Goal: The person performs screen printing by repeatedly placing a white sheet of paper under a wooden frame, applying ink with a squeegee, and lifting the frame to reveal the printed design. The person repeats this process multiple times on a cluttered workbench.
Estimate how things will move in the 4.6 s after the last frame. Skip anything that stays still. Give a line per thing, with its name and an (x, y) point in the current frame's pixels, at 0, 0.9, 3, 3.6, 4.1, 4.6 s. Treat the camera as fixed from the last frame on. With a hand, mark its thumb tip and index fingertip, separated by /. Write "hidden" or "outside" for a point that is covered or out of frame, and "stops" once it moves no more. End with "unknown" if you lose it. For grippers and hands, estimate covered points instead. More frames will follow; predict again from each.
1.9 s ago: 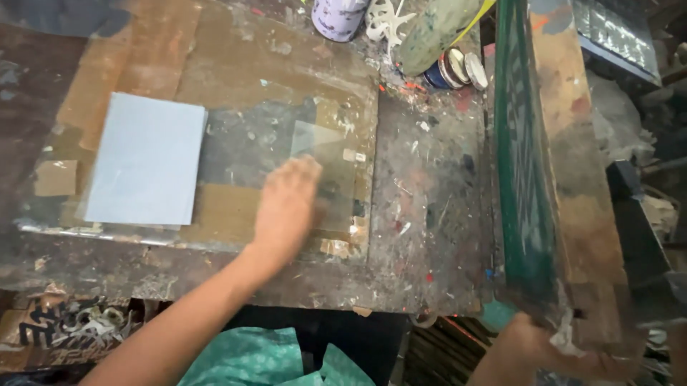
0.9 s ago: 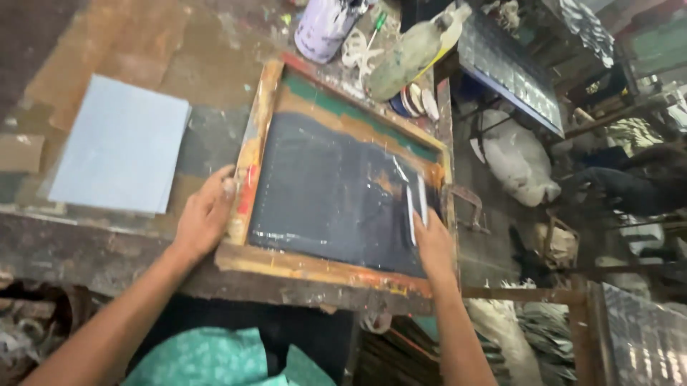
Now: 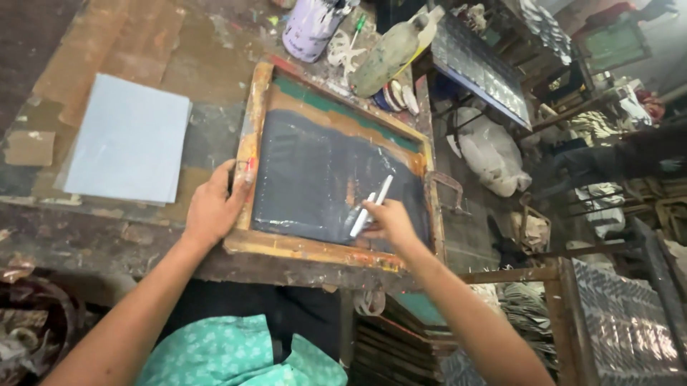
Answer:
wooden printing screen frame: (335, 172) (344, 182) hidden hidden (478, 174) (365, 159)
flat white squeegee: (371, 206) (307, 171) hidden hidden (536, 217) (410, 211)
clear plastic sheet: hidden hidden (200, 28) (151, 3) (151, 3) hidden
clear plastic sheet: hidden hidden hidden (303, 155) (297, 166) (288, 133)
left hand: (247, 176)/(234, 162) (284, 170)/(280, 148) (187, 115)/(167, 97) (273, 146)/(272, 134) (332, 241)/(325, 197) (292, 182)/(287, 152)
right hand: (367, 204)/(366, 208) (327, 190)/(321, 170) unknown

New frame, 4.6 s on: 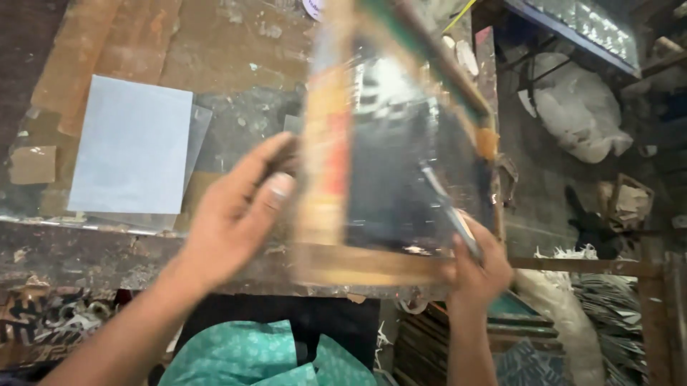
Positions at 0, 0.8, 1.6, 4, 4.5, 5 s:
wooden printing screen frame: (395, 150) (367, 177) (365, 165) hidden hidden (528, 148)
flat white squeegee: (451, 212) (319, 141) (353, 256) hidden hidden (613, 213)
left hand: (295, 191)/(294, 150) (304, 156)/(300, 136) (247, 207)/(232, 185) (357, 236)/(351, 187) (349, 273)/(345, 218) (364, 224)/(352, 173)
right hand: (461, 234)/(468, 219) (335, 162)/(328, 143) (376, 278)/(367, 253) unknown

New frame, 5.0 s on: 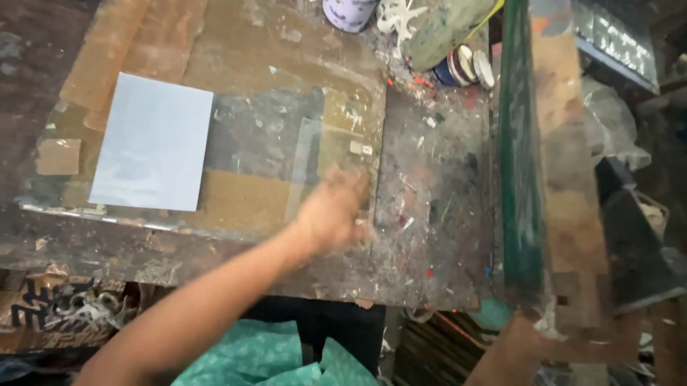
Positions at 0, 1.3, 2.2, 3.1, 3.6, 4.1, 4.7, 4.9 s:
wooden printing screen frame: (545, 166) (377, 176) (383, 168) hidden hidden hidden (533, 172) (423, 154)
flat white squeegee: (633, 236) (327, 140) (357, 255) hidden hidden hidden (613, 237) (468, 233)
clear plastic sheet: (322, 169) hidden hidden (249, 43) outside stops
clear plastic sheet: hidden hidden hidden hidden hidden (329, 136) (306, 165) (306, 165)
left hand: (374, 234)/(364, 182) (311, 155)/(309, 135) (260, 211)/(252, 178) (230, 86)/(222, 89) (210, 135)/(203, 123) (306, 151)/(298, 135) (346, 290)/(344, 235) (309, 218)/(309, 164)
right hand: (562, 311)/(656, 355) (340, 162)/(334, 143) (385, 283)/(380, 256) unknown

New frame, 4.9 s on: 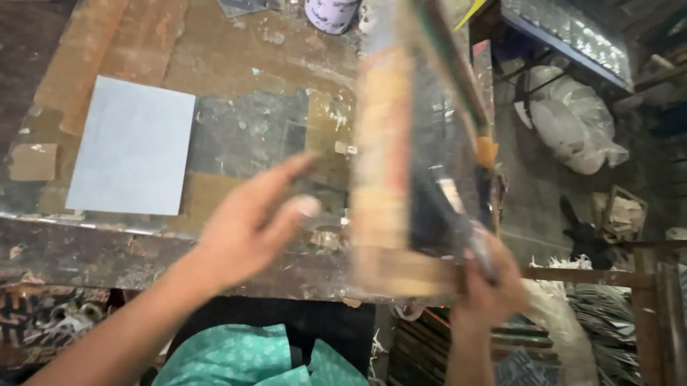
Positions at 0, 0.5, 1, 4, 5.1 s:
wooden printing screen frame: (419, 150) (372, 176) (369, 181) (547, 173) (367, 176)
flat white squeegee: (464, 223) (377, 245) (319, 158) (637, 242) (326, 203)
left hand: (313, 209)/(311, 159) (267, 202)/(247, 178) (308, 176)/(305, 156) (344, 268)/(341, 215) (272, 179)/(261, 159)
right hand: (470, 246)/(481, 238) (395, 256)/(392, 239) (333, 181)/(326, 160) (553, 340)/(563, 335) (349, 216)/(342, 198)

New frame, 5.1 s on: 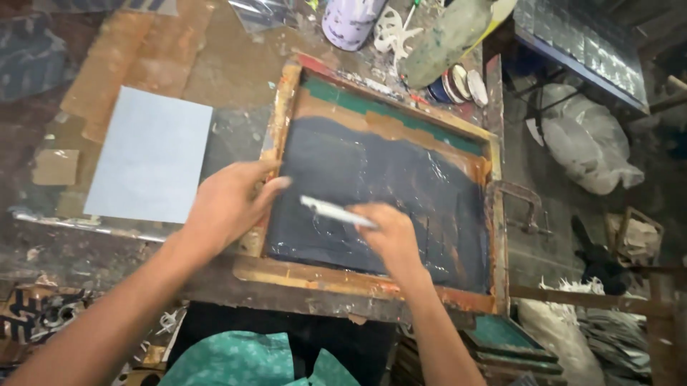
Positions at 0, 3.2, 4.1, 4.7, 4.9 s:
wooden printing screen frame: (378, 188) hidden (365, 181) (367, 179) (371, 189)
flat white squeegee: (337, 212) hidden (478, 238) (410, 231) (389, 258)
left hand: (285, 188)/(276, 168) (326, 201)/(316, 161) (242, 186)/(244, 174) (252, 203)/(239, 182) (262, 213)/(242, 186)

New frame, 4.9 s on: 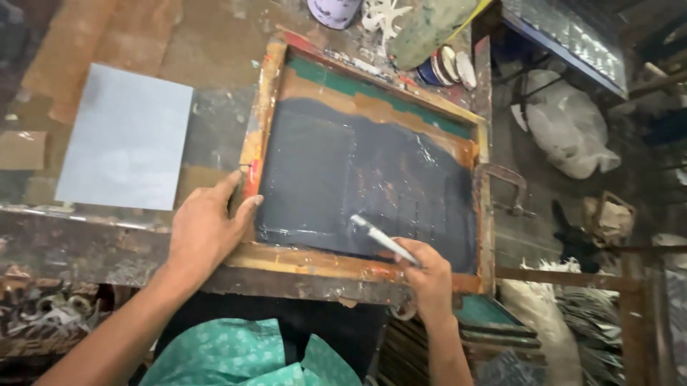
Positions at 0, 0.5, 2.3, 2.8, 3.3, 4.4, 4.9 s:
wooden printing screen frame: (367, 172) (369, 175) hidden hidden (534, 158) (366, 172) (361, 177)
flat white squeegee: (384, 240) (319, 138) hidden hidden (614, 230) (385, 239) (314, 143)
clear plastic sheet: hidden hidden hidden (238, 92) (308, 142) hidden hidden
left hand: (257, 197)/(235, 168) (303, 155)/(302, 136) (154, 82)/(147, 87) (224, 128)/(221, 110) (308, 179)/(294, 145) (254, 199)/(230, 173) (297, 159)/(294, 140)
right hand: (398, 258)/(396, 239) (335, 164)/(327, 143) unknown

